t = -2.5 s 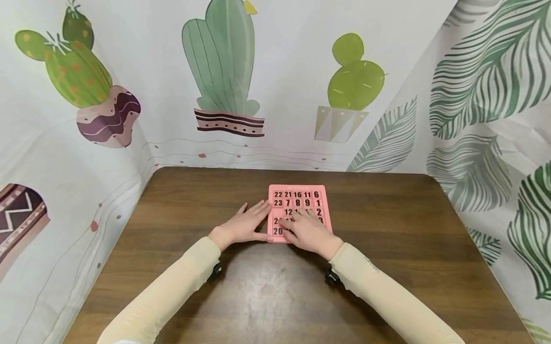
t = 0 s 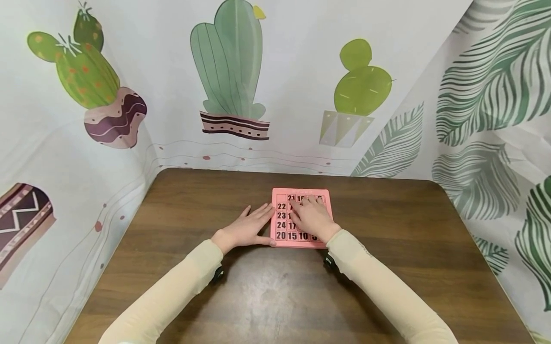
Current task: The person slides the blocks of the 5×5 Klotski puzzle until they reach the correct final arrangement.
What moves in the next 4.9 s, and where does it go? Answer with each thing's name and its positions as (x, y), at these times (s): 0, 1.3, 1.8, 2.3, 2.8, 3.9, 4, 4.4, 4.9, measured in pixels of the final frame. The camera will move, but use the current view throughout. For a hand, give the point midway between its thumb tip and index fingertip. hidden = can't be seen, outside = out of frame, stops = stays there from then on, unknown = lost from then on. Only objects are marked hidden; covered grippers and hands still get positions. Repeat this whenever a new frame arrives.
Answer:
right hand: (290, 207) (300, 205) (306, 202) (322, 206) (315, 205) (323, 210) (324, 215) (327, 227) (326, 220)

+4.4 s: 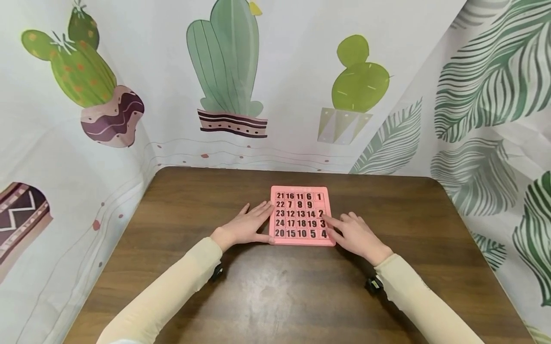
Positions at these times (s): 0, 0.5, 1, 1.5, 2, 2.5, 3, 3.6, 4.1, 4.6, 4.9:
pink tile number 5: (313, 233) (313, 233) (313, 233) (313, 233) (313, 233) (313, 233) (313, 233) (314, 233) (323, 233) stops
pink tile number 10: (301, 233) (301, 233) (301, 233) (301, 233) (301, 233) (301, 233) (301, 233) (301, 233) (301, 233) (304, 233) (313, 234)
right hand: (326, 225) (325, 217) (325, 223) (330, 237) (327, 227) (331, 245) (330, 237) (317, 243) (324, 242) (307, 244) (317, 243)

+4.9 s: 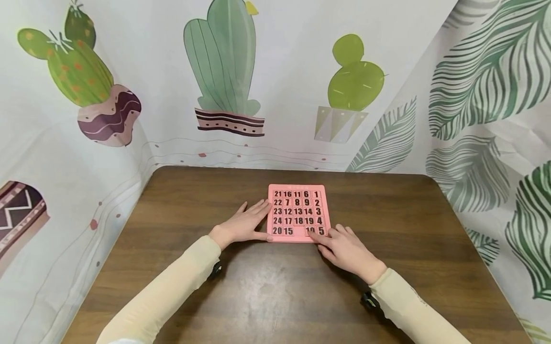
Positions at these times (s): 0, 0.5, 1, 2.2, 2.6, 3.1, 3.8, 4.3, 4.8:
pink tile number 15: (288, 231) (289, 231) (299, 230) stops
pink tile number 20: (277, 230) (277, 230) (277, 230) (289, 231) stops
right hand: (314, 241) (296, 240) (307, 240) (294, 239) (285, 229) (286, 239) (284, 218) (284, 227) (284, 218)

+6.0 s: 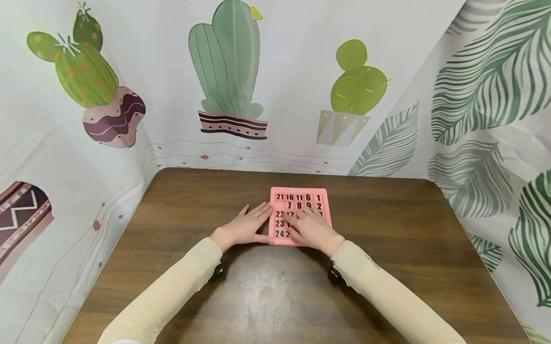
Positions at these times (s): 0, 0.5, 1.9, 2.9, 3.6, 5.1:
right hand: (286, 222) (284, 204) (281, 206) (290, 204) (306, 204) (318, 213)

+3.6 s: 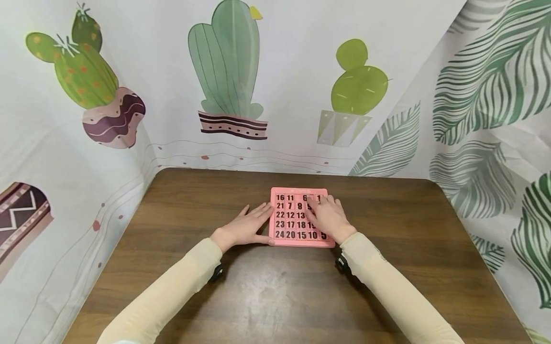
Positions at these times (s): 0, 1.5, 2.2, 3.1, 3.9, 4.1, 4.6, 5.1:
pink tile number 5: (324, 236) (324, 236) (324, 236) (324, 236) (322, 224) stops
pink tile number 15: (301, 235) (301, 235) (301, 235) (301, 235) (301, 235) (301, 235) (302, 234) (313, 235)
right hand: (307, 205) (319, 213) (321, 223) (323, 223) (321, 238) (319, 244) (308, 242) (322, 243)

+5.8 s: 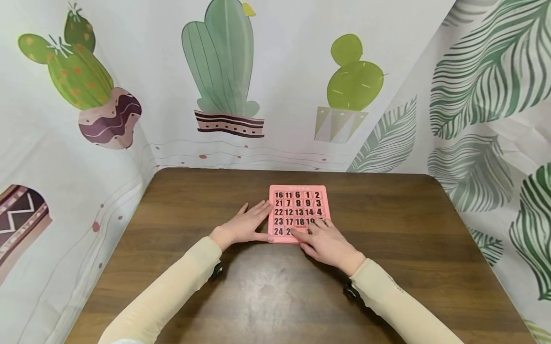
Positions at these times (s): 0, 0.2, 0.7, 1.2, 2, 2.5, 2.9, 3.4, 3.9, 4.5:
right hand: (297, 239) (304, 239) (290, 241) (288, 242) (281, 229) (281, 239) (282, 219) (282, 225) (284, 213) (283, 218)

